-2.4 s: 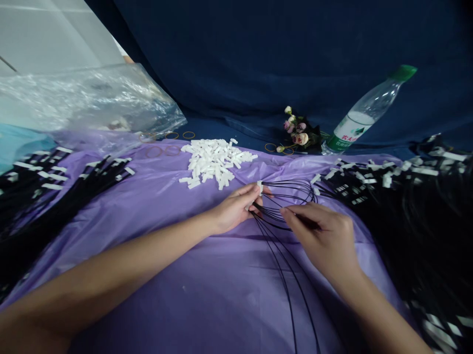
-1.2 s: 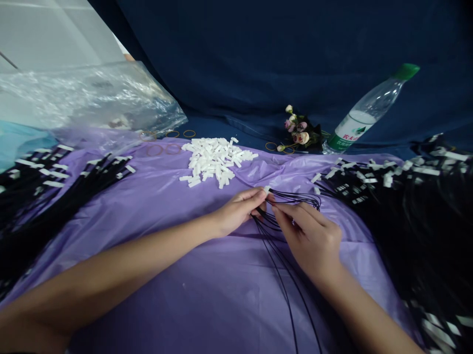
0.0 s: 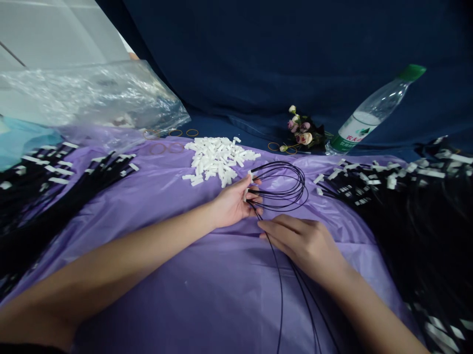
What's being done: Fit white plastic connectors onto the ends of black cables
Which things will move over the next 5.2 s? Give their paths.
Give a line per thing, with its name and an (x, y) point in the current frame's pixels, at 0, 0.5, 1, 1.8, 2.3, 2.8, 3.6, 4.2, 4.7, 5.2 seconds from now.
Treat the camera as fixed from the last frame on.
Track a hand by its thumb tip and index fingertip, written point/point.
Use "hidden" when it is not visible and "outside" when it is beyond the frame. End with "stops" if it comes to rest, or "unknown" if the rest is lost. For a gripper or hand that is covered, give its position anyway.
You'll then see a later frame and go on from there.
black cable bundle with white connectors: (278, 197) (278, 197) (280, 204) (279, 206) (279, 206) (278, 211) (277, 212) (276, 212) (276, 212) (274, 216)
left hand: (253, 172)/(259, 184) (253, 172)/(260, 183) (264, 181)/(269, 189) (265, 183)/(272, 190) (266, 186)/(276, 190) (270, 189)/(279, 196) (271, 190)/(283, 199) (269, 187)/(279, 198) (270, 189)/(279, 199) (272, 191)/(282, 200)
right hand: (269, 234)/(261, 225) (358, 183)/(335, 190) (287, 211)/(285, 213) (287, 206)/(285, 213) (283, 208)/(284, 219) (284, 211)/(284, 206) (281, 208)/(276, 216) (282, 209)/(276, 214) (282, 208)/(276, 212) (279, 209)/(273, 211)

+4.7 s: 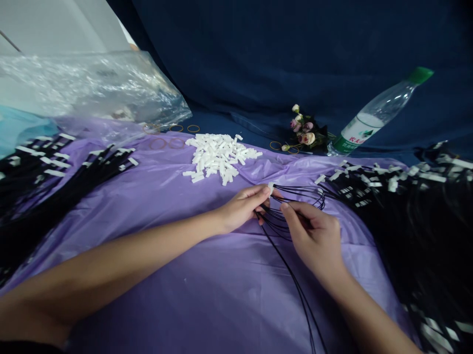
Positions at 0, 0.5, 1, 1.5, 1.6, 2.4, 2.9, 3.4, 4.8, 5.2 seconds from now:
black cable bundle with white connectors: (278, 211) (276, 215) (283, 201) (282, 198) (282, 198) (281, 196) (283, 203) (280, 210) (277, 213) (283, 203)
left hand: (273, 188)/(282, 198) (275, 190)/(284, 199) (261, 173)/(269, 183) (257, 172)/(264, 182) (257, 172)/(264, 182) (256, 172)/(265, 182) (267, 181)/(273, 190) (272, 188)/(278, 197) (276, 193)/(282, 201) (264, 176)/(271, 186)
right hand: (284, 208)/(278, 212) (281, 209)/(275, 211) (306, 212)/(312, 200) (280, 238)/(267, 243) (280, 239)/(268, 244) (376, 182)/(366, 188) (291, 214)/(290, 211) (287, 213)/(283, 212) (284, 213)/(280, 213) (297, 212)/(294, 201)

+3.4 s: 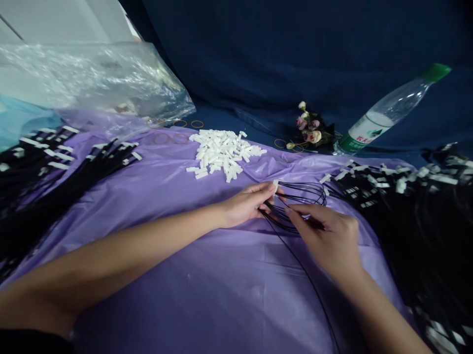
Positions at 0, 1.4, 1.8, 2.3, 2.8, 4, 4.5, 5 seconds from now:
black cable bundle with white connectors: (285, 208) (283, 211) (289, 201) (287, 195) (289, 194) (290, 199) stops
left hand: (278, 185)/(284, 195) (283, 191)/(288, 199) (270, 174)/(277, 184) (260, 167)/(272, 179) (265, 170)/(272, 178) (272, 176)/(279, 185) stops
right hand: (293, 212)/(288, 210) (290, 211)/(286, 211) (303, 210)/(301, 199) (285, 235)/(273, 233) (355, 182)/(349, 185) (297, 209)/(297, 210) (296, 207)/(295, 211) (296, 205)/(296, 211)

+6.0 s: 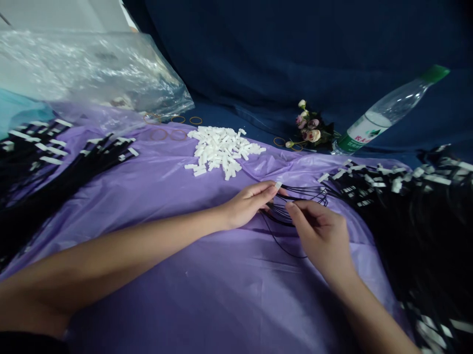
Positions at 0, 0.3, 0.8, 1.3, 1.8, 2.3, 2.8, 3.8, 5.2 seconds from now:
black cable bundle with white connectors: (284, 207) (287, 205) (292, 205) (369, 241) hidden hidden outside outside hidden
left hand: (281, 188)/(291, 197) (281, 187)/(289, 195) (285, 185)/(288, 190) (401, 231)/(363, 212) unknown
right hand: (289, 206)/(286, 213) (289, 204)/(284, 212) (294, 203)/(284, 210) (378, 244)/(337, 235) unknown

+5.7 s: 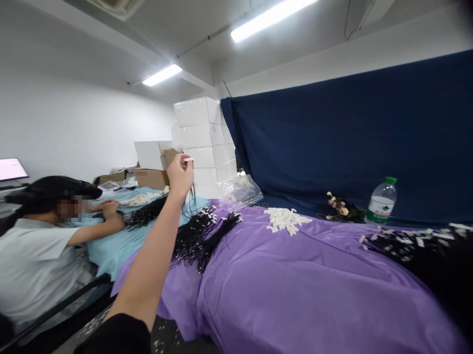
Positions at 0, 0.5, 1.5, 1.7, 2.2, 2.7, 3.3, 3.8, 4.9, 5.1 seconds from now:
black cable bundle with white connectors: (191, 191) (286, 197) (288, 205) (289, 203) (298, 208) (309, 210) (307, 212) stops
small white plastic connector: hidden hidden hidden hidden (299, 210) (309, 190) (302, 182) stops
left hand: (195, 162)/(193, 160) (287, 168)/(287, 160) (289, 182)/(291, 184) (289, 181)/(292, 184) (288, 185)/(292, 186) (298, 192)/(301, 191) (303, 179)/(302, 189) (306, 180)/(303, 190) (303, 181)/(301, 190) (301, 181)/(301, 190)

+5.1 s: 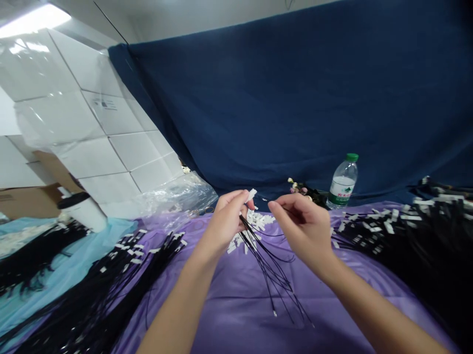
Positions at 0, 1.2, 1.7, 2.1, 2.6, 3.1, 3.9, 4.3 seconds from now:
black cable bundle with white connectors: (267, 263) (275, 267) (277, 267) (277, 266) (274, 268) (274, 260) (273, 262) (267, 248)
small white plastic connector: (252, 194) (266, 200) (267, 199) (268, 201) (268, 204) (251, 193) (245, 188) (239, 186)
left hand: (251, 190)/(252, 208) (269, 197)/(265, 220) (269, 198)/(265, 220) (273, 203)/(262, 222) (268, 198)/(264, 217) (256, 188)/(258, 202) (252, 185)/(253, 197) (244, 183)/(246, 195)
right hand: (273, 204)/(276, 210) (279, 204)/(282, 211) (281, 203)/(285, 211) (280, 205)/(281, 212) (280, 204)/(281, 210) (278, 210)/(276, 209) (265, 229)/(264, 233) (291, 208)/(287, 214)

